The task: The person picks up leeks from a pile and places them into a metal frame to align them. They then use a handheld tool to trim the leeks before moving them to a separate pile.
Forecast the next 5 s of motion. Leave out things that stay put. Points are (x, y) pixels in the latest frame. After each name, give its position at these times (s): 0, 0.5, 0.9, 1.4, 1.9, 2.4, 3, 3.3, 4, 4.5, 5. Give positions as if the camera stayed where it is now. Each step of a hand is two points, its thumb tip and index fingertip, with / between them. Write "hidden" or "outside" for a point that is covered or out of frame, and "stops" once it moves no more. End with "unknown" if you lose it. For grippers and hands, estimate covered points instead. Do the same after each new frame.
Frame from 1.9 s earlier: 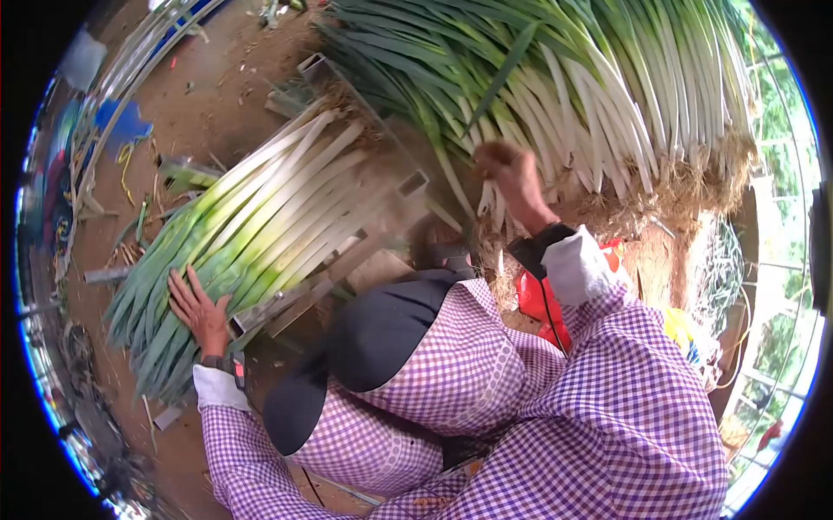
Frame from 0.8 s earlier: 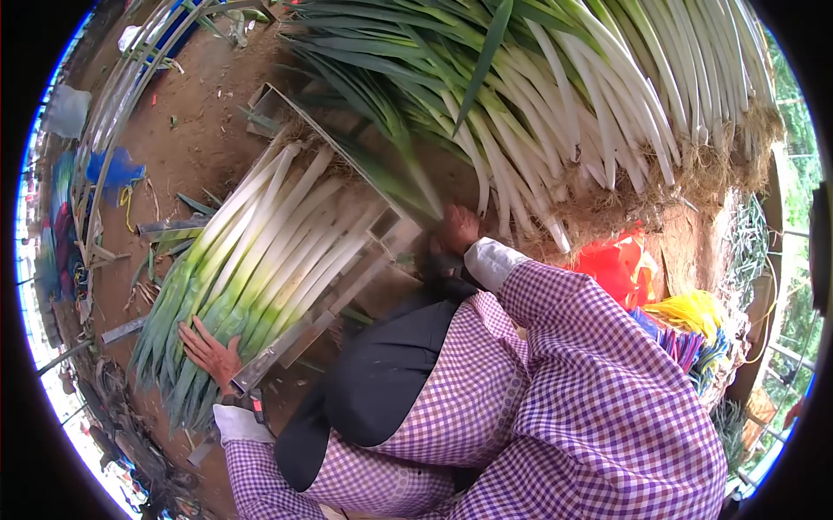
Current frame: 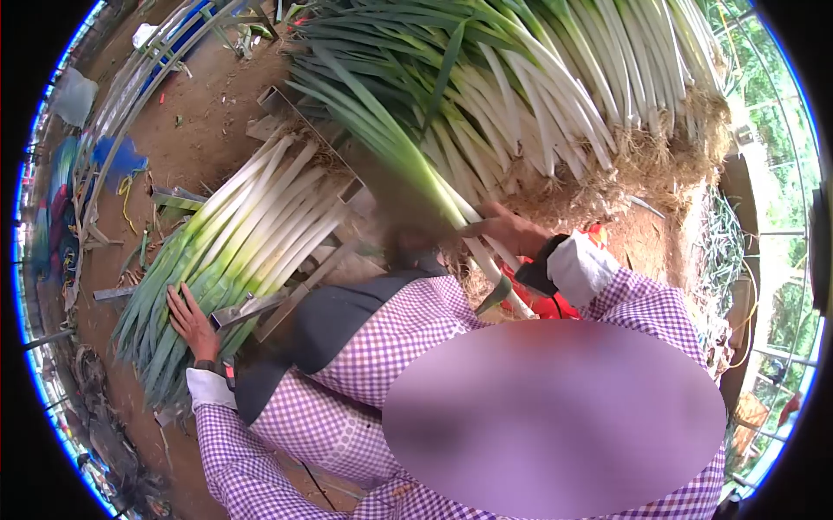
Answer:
small bunch of leeks: (410, 162) (447, 146) (422, 95) (279, 159) (173, 286) (138, 333) (127, 357) (132, 364) (74, 374) (133, 344) (205, 315)
left hand: (197, 315)/(179, 282) (186, 297)/(164, 265) (445, 183)/(421, 138) (254, 169)/(304, 125) (111, 298)/(134, 235) (92, 354)/(89, 312) (104, 394)/(97, 326) (106, 385)/(99, 343) unknown
right hand: (464, 235)/(468, 223) (499, 223)/(493, 220) (493, 191)/(474, 156) (455, 320)/(451, 261) (404, 348)/(387, 312) (339, 328)/(327, 297) (309, 356)/(286, 321) (300, 351)/(270, 317) (132, 303)/(90, 272) (186, 243)/(161, 234) (295, 231)/(280, 215)

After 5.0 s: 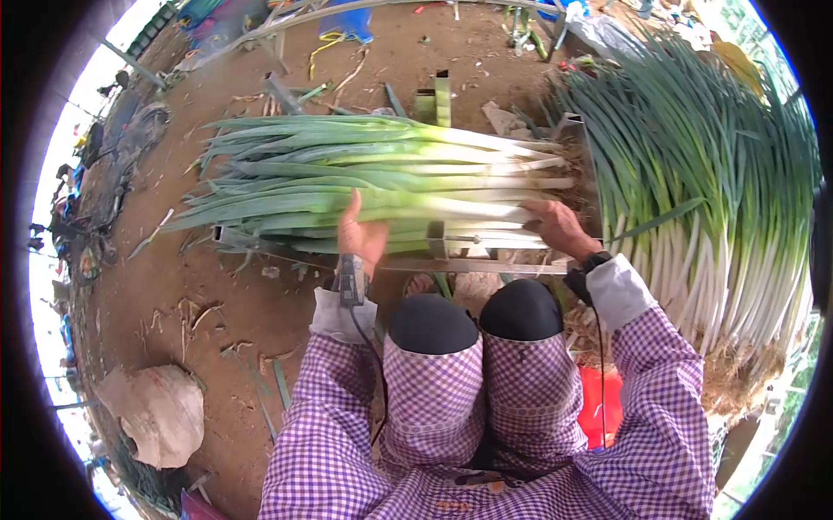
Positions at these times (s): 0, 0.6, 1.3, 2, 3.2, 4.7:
small bunch of leeks: (380, 204) (375, 226) (419, 215) (436, 217) hidden hidden
thick bunch of leeks: hidden hidden hidden hidden (715, 251) (697, 270)
left hand: (350, 189)/(365, 182) (377, 249)/(361, 226) (406, 236)/(412, 218) (409, 238)/(418, 223) (401, 246)/(397, 206) (703, 318)/(691, 311)
right hand: (523, 227)/(522, 205) (534, 232)/(526, 221) (532, 235)/(526, 229) (513, 242)/(507, 232) (713, 291)/(740, 283) (670, 329)/(680, 316)

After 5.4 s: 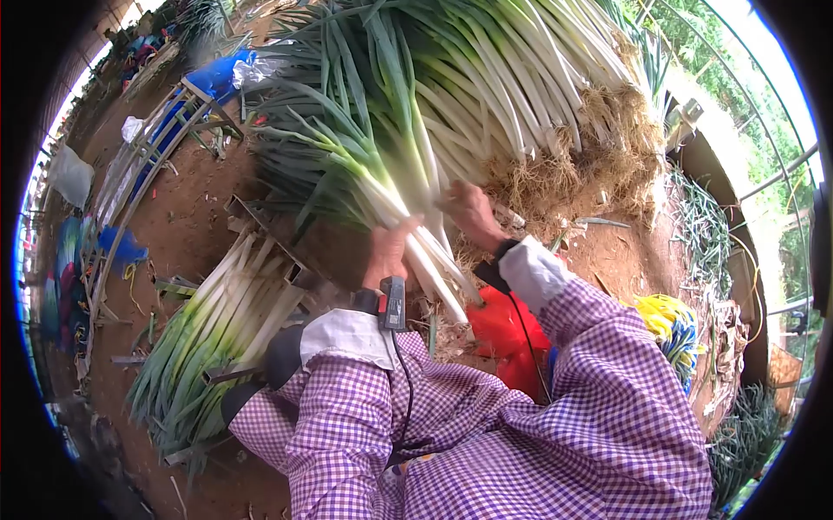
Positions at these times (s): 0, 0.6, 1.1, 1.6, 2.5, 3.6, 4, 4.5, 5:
thick bunch of leeks: (394, 182) (396, 185) (402, 212) (400, 215) (428, 263) (461, 284) (419, 257) (407, 272) (413, 267)
left hand: (417, 214)/(410, 213) (405, 225)/(402, 226) (434, 254)/(428, 243) (423, 257)/(438, 243) (447, 275)/(419, 232) (467, 309)/(459, 287) (407, 257)/(423, 247) (424, 265)/(410, 257) (422, 267)/(410, 255)
right hand: (437, 203)/(452, 192) (440, 223)/(440, 204) (441, 293)/(434, 270) (453, 328)/(447, 286) (454, 346)/(460, 273) (458, 318)/(461, 286) (437, 314)/(434, 270) (487, 378)/(471, 318) (488, 389)/(492, 345)

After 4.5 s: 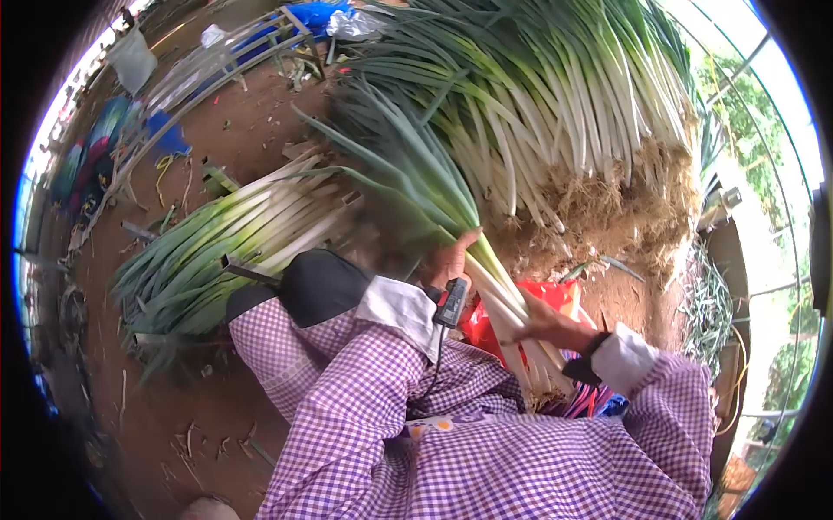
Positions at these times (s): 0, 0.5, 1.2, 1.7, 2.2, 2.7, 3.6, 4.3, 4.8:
thick bunch of leeks: (458, 231) (468, 226) (293, 71) (142, 207) (224, 260) (226, 269) (238, 264) (245, 254) (245, 254)
left hand: (474, 231)/(460, 224) (479, 226)/(467, 217) (172, 100)/(226, 48) (72, 262)/(84, 239) (179, 275)/(184, 276) (206, 307)/(175, 316) (224, 258)/(210, 259) (225, 252)/(212, 249) (225, 268)/(208, 238)
right hand: (505, 342)/(503, 289) (497, 359)/(512, 321) (549, 194)/(535, 86) (229, 168)/(198, 151) (301, 208)/(284, 205) (311, 210)/(306, 208) (319, 221)/(314, 215) (289, 235)/(278, 206) (298, 231)/(281, 208)

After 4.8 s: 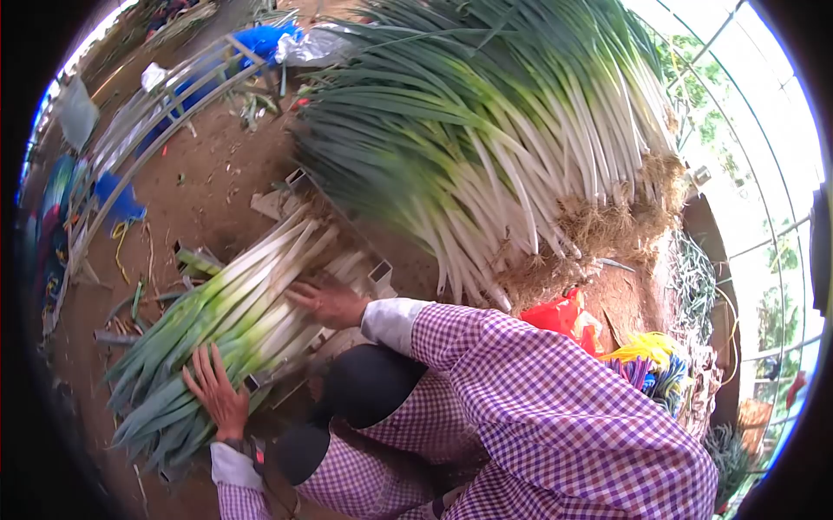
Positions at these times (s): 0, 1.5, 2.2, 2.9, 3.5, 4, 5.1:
bunch of leeks: hidden (612, 109) (612, 109) (607, 103) (604, 92) (647, 110) (583, 336)
left hand: (239, 375)/(208, 346) (225, 381)/(201, 344) (236, 337)/(199, 285) (494, 317)/(479, 263) (489, 319)/(474, 274) (485, 317)/(469, 278) (518, 301)/(528, 293)
right hand: (311, 313)/(284, 290) (498, 274)/(491, 246) (615, 173)/(616, 161) (596, 173)/(612, 160) (584, 162)/(587, 155) (614, 184)/(608, 182) (606, 430)/(603, 401)

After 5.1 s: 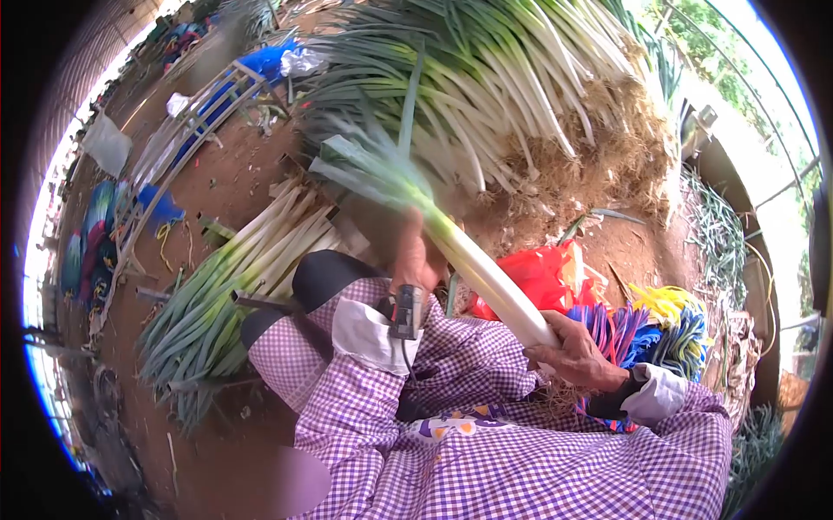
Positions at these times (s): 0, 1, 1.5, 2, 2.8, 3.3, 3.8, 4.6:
bunch of leeks: (432, 218) (127, 248) (217, 317) (214, 326) (183, 292) (201, 296) (213, 292) (213, 292)
left hand: (405, 208)/(435, 209) (109, 236)/(118, 233) (209, 313)/(217, 310) (211, 342)/(213, 344) (159, 341)/(159, 339) (172, 339)/(171, 353) (218, 293)/(205, 284) (234, 300)/(205, 290)
right hand: (529, 355)/(529, 323) (251, 216)/(243, 192) (303, 253)/(287, 242) (317, 247)/(298, 242) (274, 223)/(259, 213) (294, 212)/(283, 215) (279, 248)/(269, 229) (292, 264)/(277, 246)

